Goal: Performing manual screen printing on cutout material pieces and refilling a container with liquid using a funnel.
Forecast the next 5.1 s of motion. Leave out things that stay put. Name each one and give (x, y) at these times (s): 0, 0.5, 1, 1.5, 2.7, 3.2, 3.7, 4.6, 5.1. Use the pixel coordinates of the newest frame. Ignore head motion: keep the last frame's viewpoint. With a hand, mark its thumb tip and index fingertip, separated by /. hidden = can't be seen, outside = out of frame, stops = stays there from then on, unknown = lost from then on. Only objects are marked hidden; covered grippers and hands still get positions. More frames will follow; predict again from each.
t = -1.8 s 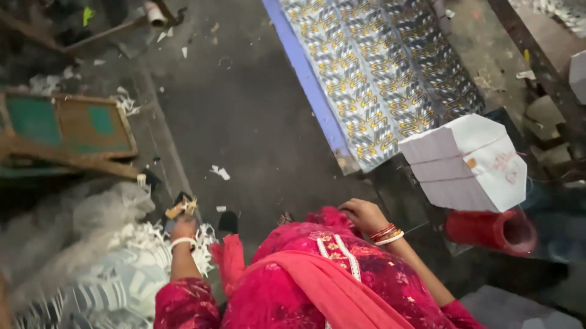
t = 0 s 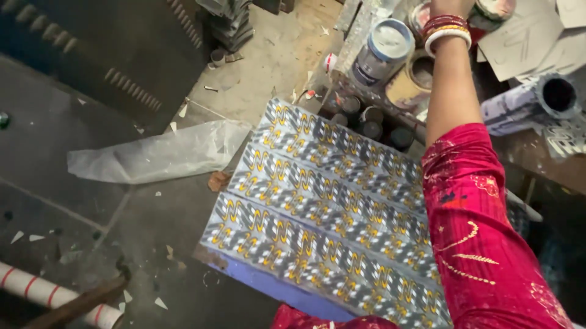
translucent white plastic bottle: hidden outside (496, 57) outside outside outside outside outside outside
small white bottle cap: hidden outside (448, 151) outside outside outside outside outside outside
right hand: outside outside (556, 69)/(551, 65) outside outside outside outside outside outside

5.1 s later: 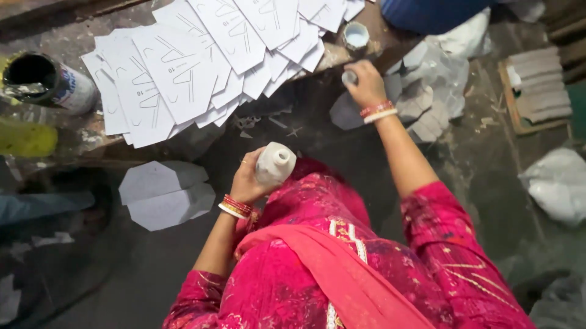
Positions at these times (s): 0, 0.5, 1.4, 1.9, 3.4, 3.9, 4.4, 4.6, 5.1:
translucent white plastic bottle: (274, 164) (311, 99) (408, 79) (407, 91) (411, 82) (403, 90) (391, 102) (384, 111) (373, 118)
small white bottle cap: (349, 79) (341, 41) (341, 41) (341, 41) (341, 41) (341, 41) (341, 41) (341, 41) hidden
white plastic funnel: hidden hidden outside (478, 16) (404, 44) (406, 53) (400, 67) (396, 78) (382, 87)
large blue jerrycan: (430, 13) (430, 13) (430, 13) (430, 13) hidden outside outside outside outside
left hand: (282, 182)/(266, 147) (319, 118)/(301, 81) (421, 93)/(390, 73) (419, 105)/(391, 87) (428, 80)/(395, 78) (416, 85)/(388, 83) (400, 102)/(376, 101) (394, 108)/(369, 107) (381, 119)/(359, 116)
right hand: (346, 81)/(346, 70) (382, 14)/(382, 1) outside (509, 37)/(514, 29) unknown

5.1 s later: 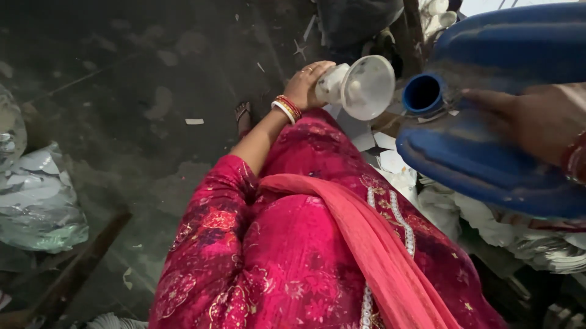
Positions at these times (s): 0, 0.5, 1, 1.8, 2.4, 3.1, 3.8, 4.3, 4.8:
large blue jerrycan: (499, 114) (476, 100) (459, 90) (439, 84) (434, 83) (430, 82) (430, 82) (426, 81) (424, 80)
left hand: (330, 97)/(333, 64) (329, 90)/(329, 61) (327, 88)/(324, 59) (323, 88)/(323, 60) stops
right hand: (485, 114)/(471, 86) (459, 104)/(445, 79) (456, 90)/(428, 76) (433, 87)/(408, 74) (426, 86)/(402, 75) (422, 85)/(397, 74) (424, 87)/(398, 76) (420, 87)/(394, 76) (418, 89)/(394, 78)

